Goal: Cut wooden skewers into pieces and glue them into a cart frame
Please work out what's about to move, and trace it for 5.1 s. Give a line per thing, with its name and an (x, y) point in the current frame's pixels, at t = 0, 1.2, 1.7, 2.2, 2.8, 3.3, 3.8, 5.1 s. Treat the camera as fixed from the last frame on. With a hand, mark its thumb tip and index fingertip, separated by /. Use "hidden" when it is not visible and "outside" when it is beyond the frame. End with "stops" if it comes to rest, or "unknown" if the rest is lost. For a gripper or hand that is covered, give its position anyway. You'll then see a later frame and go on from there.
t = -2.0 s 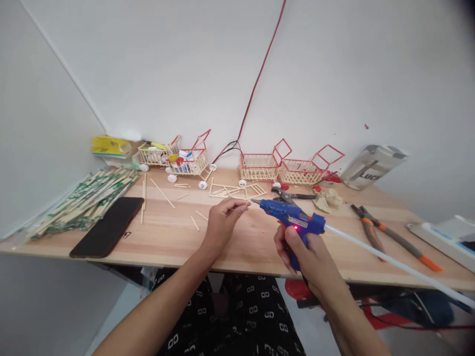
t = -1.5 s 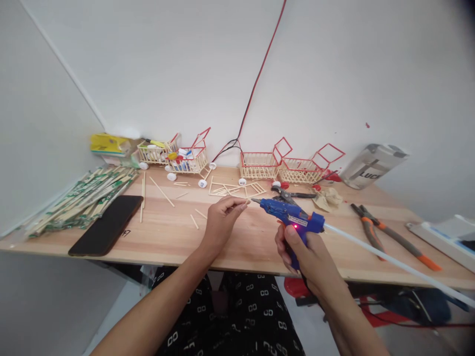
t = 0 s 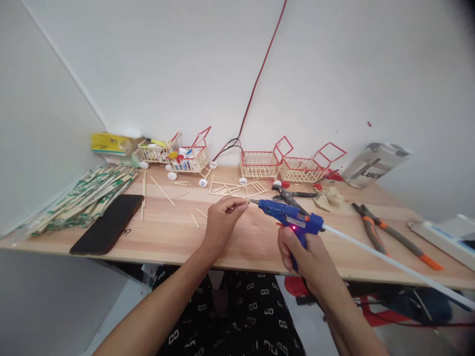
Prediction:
blue hot glue gun: (292, 218) (409, 218) hidden hidden (410, 233) stops
ladder-like wooden skewer frame: (249, 189) (249, 189) (249, 189) (249, 189) (249, 189) (249, 189) (251, 189) (257, 196)
short wooden skewer piece: (246, 203) (236, 197) (239, 197) (242, 199) (259, 199) (270, 191) (273, 190) (264, 192)
left hand: (247, 205)/(250, 205) (241, 200)/(236, 196) (243, 200)/(237, 197) (246, 203)/(243, 200) (262, 201)/(259, 200) (242, 187)/(243, 185) (239, 184)/(241, 188) (249, 194)/(252, 196)
right hand: (279, 228)/(286, 255) (385, 219)/(397, 227) unknown

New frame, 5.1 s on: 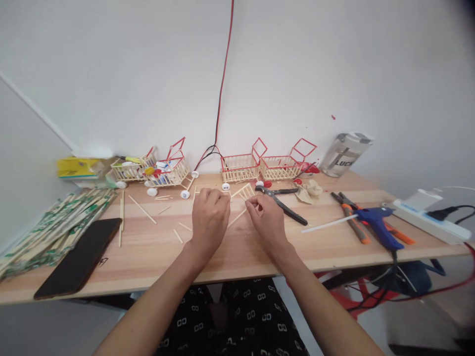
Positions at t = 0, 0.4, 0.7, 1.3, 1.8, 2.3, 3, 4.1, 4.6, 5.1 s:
left hand: (227, 202)/(231, 203) (229, 201)/(231, 204) (230, 202)/(231, 204) (232, 202)/(232, 205) (230, 202)/(231, 205) (230, 201)/(231, 205) (226, 197)/(228, 200) (229, 196)/(233, 198) (229, 195)/(233, 197) (226, 195)/(228, 190)

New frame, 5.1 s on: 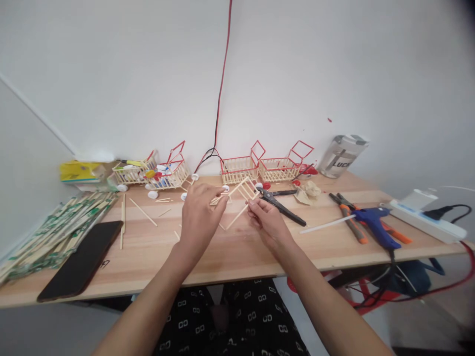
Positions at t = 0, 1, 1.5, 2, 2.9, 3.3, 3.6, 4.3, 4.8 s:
ladder-like wooden skewer frame: (237, 201) (241, 198) (242, 195) (243, 199) (247, 200) (241, 213) (237, 220) (232, 215) (239, 218)
short wooden skewer piece: (244, 194) (249, 192) (249, 193) (250, 197) (254, 197) (248, 210) (243, 220) (236, 211) (243, 212)
left hand: (226, 196)/(228, 192) (225, 205)/(225, 200) (236, 197)/(239, 195) (227, 197)/(235, 198) (243, 206)/(248, 204) (222, 222)/(223, 214) (225, 223)/(231, 219) (218, 212)/(220, 214) (230, 215)/(231, 218)
right hand: (249, 201)/(251, 210) (253, 199)/(255, 207) (255, 200)/(258, 209) (252, 203)/(254, 209) (258, 201)/(258, 206) (258, 208)/(254, 210) (254, 214)/(250, 214) (241, 221)/(237, 212) (238, 216)/(235, 204)

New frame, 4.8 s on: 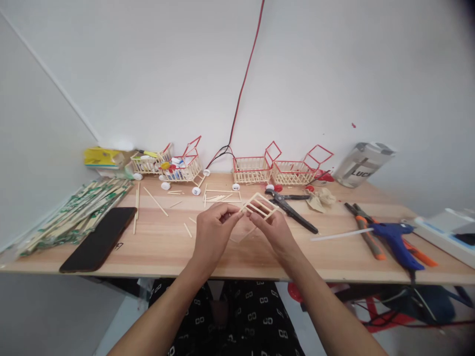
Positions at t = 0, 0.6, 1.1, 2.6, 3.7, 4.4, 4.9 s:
ladder-like wooden skewer frame: (250, 217) (254, 216) (253, 216) (254, 215) (253, 213) (252, 213) (234, 198)
short wooden skewer piece: (255, 211) (259, 209) (259, 209) (257, 206) (256, 204) (254, 204) (234, 189)
left hand: (242, 213)/(243, 215) (247, 210)/(250, 214) (246, 210)/(250, 214) (251, 209)/(249, 216) (249, 208)/(246, 213) (250, 208)/(245, 213) (230, 194)/(224, 195)
right hand: (249, 214)/(246, 203) (254, 210)/(253, 214) (254, 210)/(252, 214) (256, 206)/(251, 210) (258, 205)/(252, 206) (257, 205)/(251, 208) (259, 206)/(255, 201)

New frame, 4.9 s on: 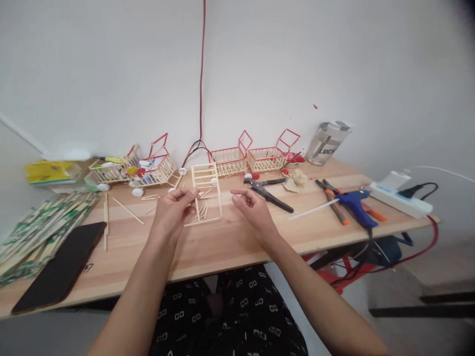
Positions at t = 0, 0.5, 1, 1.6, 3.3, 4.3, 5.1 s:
blue hot glue gun: (353, 201) (353, 201) (353, 201) (353, 201) (382, 191) (254, 228) (251, 228)
ladder-like wooden skewer frame: (207, 194) (201, 194) (200, 197) (199, 197) (202, 211) (197, 222) (194, 223)
short wooden skewer piece: (206, 185) (200, 185) (199, 188) (198, 189) (206, 202) (204, 208) (201, 209)
left hand: (201, 191)/(197, 193) (197, 192)/(192, 193) (197, 194)/(192, 197) (195, 194)/(191, 197) (200, 204)/(197, 208) (205, 203)/(195, 214) (202, 204)/(192, 216)
right hand: (233, 197)/(230, 194) (243, 225)/(235, 216) (260, 206)/(257, 204) (268, 206)/(263, 207) (356, 202)/(361, 198) (242, 239)/(249, 256) (240, 239)/(253, 261)

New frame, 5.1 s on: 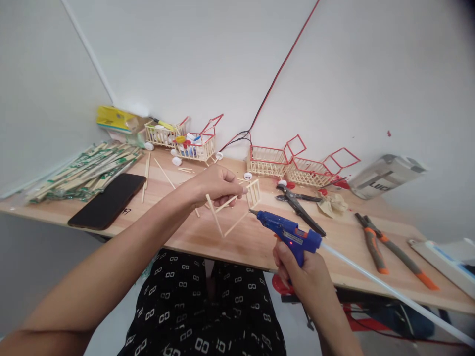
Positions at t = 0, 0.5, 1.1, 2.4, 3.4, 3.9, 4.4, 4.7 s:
blue hot glue gun: (292, 234) (291, 233) (289, 235) (301, 225) (409, 248) (411, 255) (404, 255) (404, 255)
ladder-like wooden skewer frame: (237, 208) (235, 208) (235, 208) (233, 206) (215, 187) (210, 180) stops
short wooden skewer piece: (248, 197) (246, 198) (246, 198) (244, 197) (220, 178) (213, 171) stops
left hand: (249, 193)/(238, 200) (247, 193)/(236, 201) (245, 192)/(235, 201) (244, 192)/(232, 201) (218, 179)/(212, 185) (208, 174)/(202, 180) stops
right hand: (276, 240)/(280, 267) (276, 239)/(282, 268) (275, 241)/(282, 269) (288, 227)/(290, 235) (396, 239)/(417, 259) (392, 259)/(420, 271) (369, 225)/(365, 221) (253, 202)/(246, 200)

